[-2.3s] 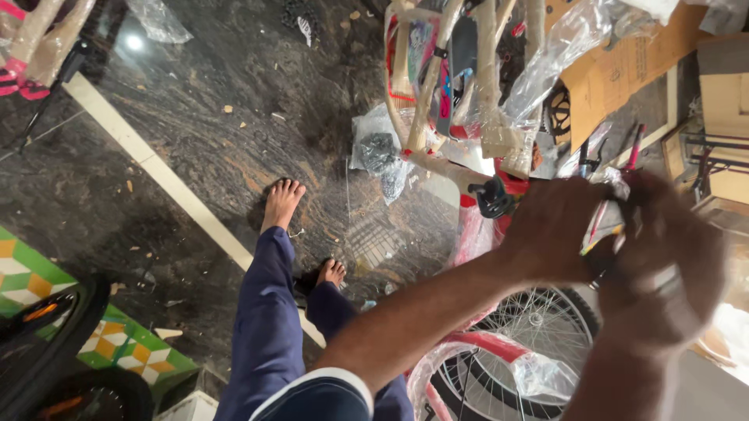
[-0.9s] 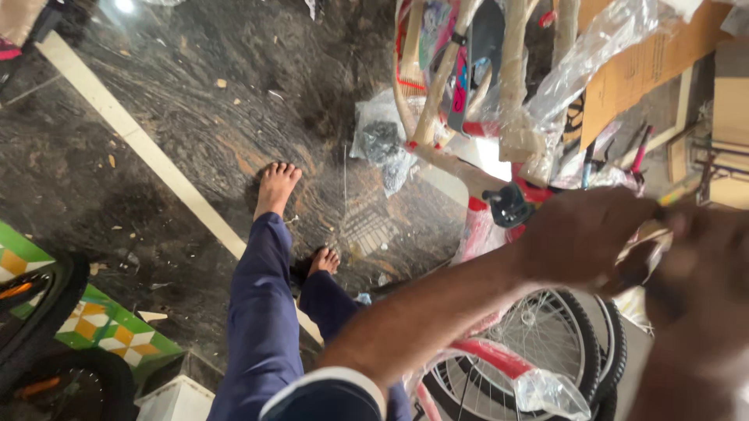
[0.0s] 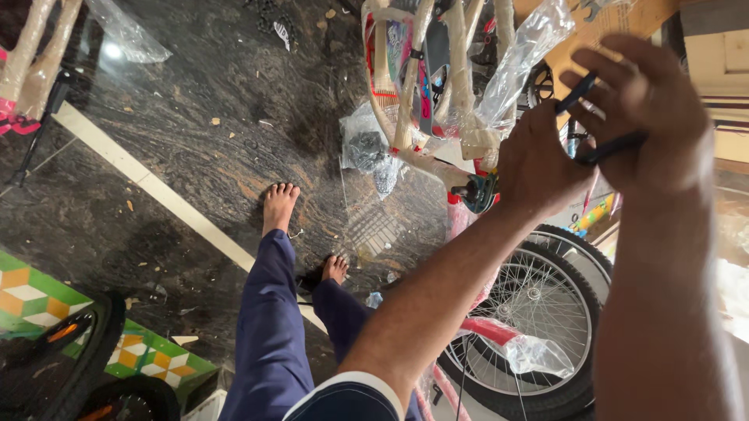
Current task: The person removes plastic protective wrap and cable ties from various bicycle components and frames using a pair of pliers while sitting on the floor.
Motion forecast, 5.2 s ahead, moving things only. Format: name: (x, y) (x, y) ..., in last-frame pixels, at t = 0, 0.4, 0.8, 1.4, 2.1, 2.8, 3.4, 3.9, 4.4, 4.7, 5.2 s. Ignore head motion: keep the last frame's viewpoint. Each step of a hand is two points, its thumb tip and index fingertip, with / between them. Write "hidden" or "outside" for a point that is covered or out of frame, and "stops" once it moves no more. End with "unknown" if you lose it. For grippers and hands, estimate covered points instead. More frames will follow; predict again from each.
adjustable pliers with black and yellow handles: (579, 134) (569, 121) (581, 127) (569, 285) (591, 175) (585, 129) (569, 292) (589, 119) (585, 116) (601, 147) (542, 271)
left hand: (589, 142)/(560, 111) (595, 129)/(555, 100) (589, 121)/(558, 105) (596, 262)/(599, 242) (602, 180)/(582, 133) (604, 138)/(568, 101) (603, 274)/(602, 246) (614, 129)/(568, 102) (609, 134)/(561, 90) (607, 144)/(582, 114) (578, 281)/(582, 258)
right hand: (638, 92)/(616, 48) (612, 45)/(589, 39) (590, 65)/(606, 54) (592, 306)/(642, 304) (685, 159)/(639, 106) (614, 64)/(631, 54) (597, 341)/(645, 288) (702, 27)/(608, 34) (618, 41)/(625, 49) (658, 97)/(673, 89) (567, 328)/(623, 311)

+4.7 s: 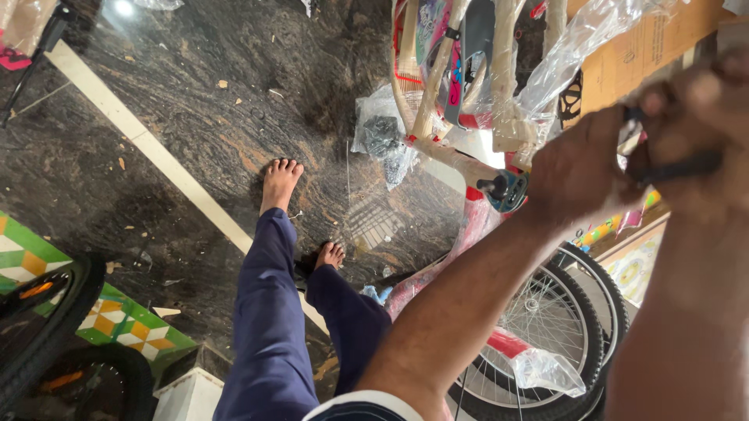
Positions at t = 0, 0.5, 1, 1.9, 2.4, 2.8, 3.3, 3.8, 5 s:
adjustable pliers with black and yellow handles: (632, 152) (555, 278) (566, 296) (382, 355) (386, 351) (387, 352) (390, 352) (523, 340) (511, 229)
left hand: (639, 150)/(616, 115) (591, 290)/(598, 268) (591, 302)/(629, 264) (464, 169)/(455, 176) (463, 175)/(452, 183) (473, 181)/(464, 165) (451, 180)/(445, 156) (218, 183)/(198, 151) (481, 253)/(484, 214)
right hand: (702, 103)/(720, 95) (576, 340)/(638, 328) (599, 310)/(557, 286) (367, 402)/(372, 385) (370, 393)/(378, 379) (372, 394)/(384, 372) (376, 388)/(386, 367) (499, 381)/(489, 353) (601, 339)/(564, 304)

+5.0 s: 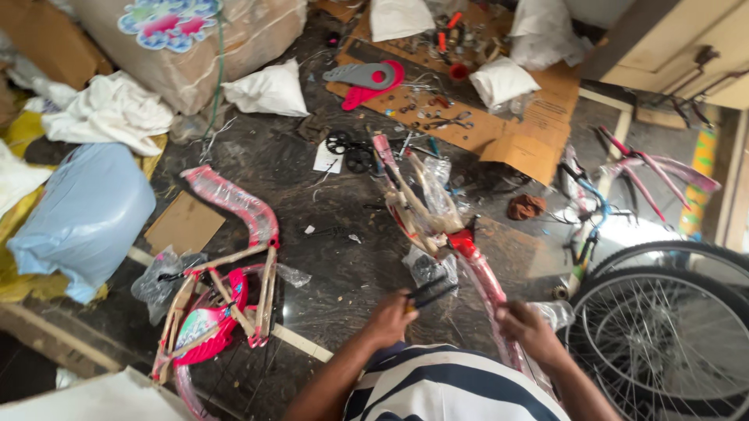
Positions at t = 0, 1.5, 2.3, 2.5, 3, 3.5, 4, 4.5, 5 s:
adjustable pliers with black and yellow handles: (421, 296) hidden (359, 34) (388, 10) (402, 54) (415, 93) (427, 128) (327, 170) (297, 185)
left hand: (414, 313)/(409, 299) (286, 237)/(276, 242) (344, 55)/(349, 48) (367, 13)/outside outside outside outside (431, 67)/(445, 69) (404, 103)/(415, 109)
right hand: (506, 309)/(495, 308) (396, 175)/(399, 165) (341, 31)/(350, 18) (402, 4)/(397, 12) (457, 14)/(456, 27) unknown

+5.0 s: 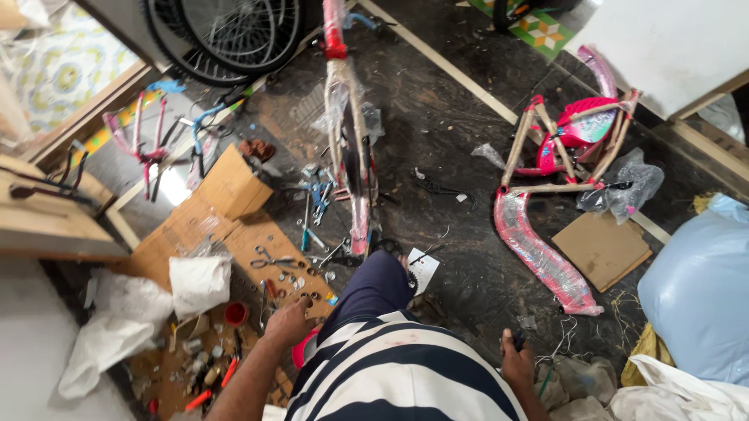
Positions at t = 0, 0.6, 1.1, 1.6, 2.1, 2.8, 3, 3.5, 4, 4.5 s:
adjustable pliers with black and yellow handles: (517, 341) (543, 277) (550, 86) (450, 92) (409, 131) (383, 238) (373, 258) (382, 282) (369, 273) (351, 307)
left hand: (317, 322)/(310, 305) (476, 291)/(464, 248) (536, 127)/(523, 90) (448, 103)/(438, 88) (404, 145)/(383, 141) (367, 266)/(354, 259) (366, 288)/(352, 287) (401, 337)/(383, 345) (399, 336)/(386, 356) (365, 268)/(363, 259)
right hand: (502, 324)/(501, 345) (564, 250)/(552, 260) (633, 59)/(655, 15) (481, 78)/(446, 49) (454, 135)/(457, 140) (399, 206)/(430, 209) (398, 220)/(413, 211) (395, 247)/(397, 231) (389, 252)/(400, 238) (325, 348)/(321, 333)

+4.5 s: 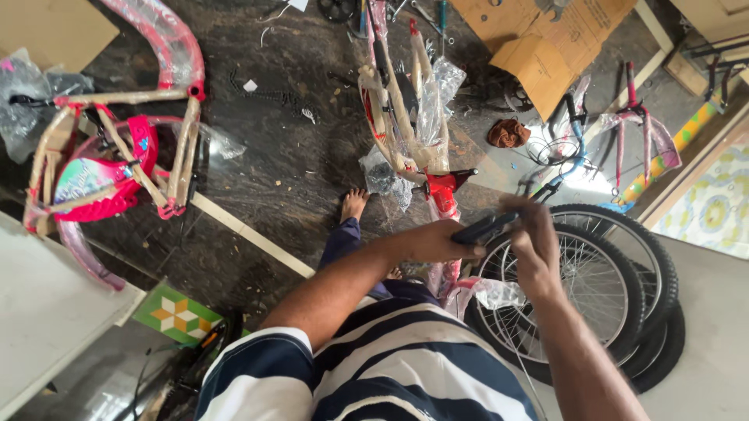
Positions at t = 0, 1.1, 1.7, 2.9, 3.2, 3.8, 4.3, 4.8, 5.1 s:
adjustable pliers with black and yellow handles: (480, 230) (411, 149) (414, 136) (411, 130) (406, 133) (400, 132) (402, 132) (410, 162) (400, 127)
left hand: (477, 257)/(475, 255) (435, 161)/(422, 139) (432, 153)/(414, 141) (436, 137)/(409, 129) (427, 141)/(404, 133) (421, 140)/(402, 134) (429, 137)/(402, 132) (441, 172)/(417, 147) (419, 133)/(401, 129)
right hand: (521, 225)/(504, 207) (410, 95)/(402, 110) (400, 102)/(396, 102) (401, 87)/(402, 97) (390, 99)/(380, 92) (378, 95)/(372, 94) (382, 94)/(390, 99) (396, 144)/(395, 130) (373, 86)/(372, 88)

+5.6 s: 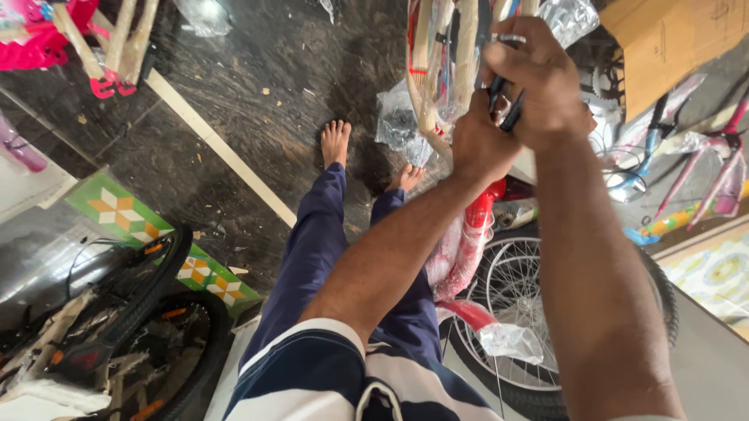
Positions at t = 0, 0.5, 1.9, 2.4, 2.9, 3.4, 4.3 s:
adjustable pliers with black and yellow handles: (503, 108) (493, 185) hidden hidden (557, 173) (512, 183) (490, 146)
left hand: (524, 116)/(500, 102) (528, 179)/(514, 149) (537, 119)/(507, 86) (544, 141)/(538, 105) (555, 192)/(544, 169) (456, 173)/(443, 156) (489, 171)/(472, 114)
right hand: (496, 46)/(498, 37) (501, 151)/(514, 146) (491, 30)/(499, 43) (518, 100)/(540, 114) (554, 176)/(578, 170) (520, 213)/(525, 187) (520, 115)/(516, 78)

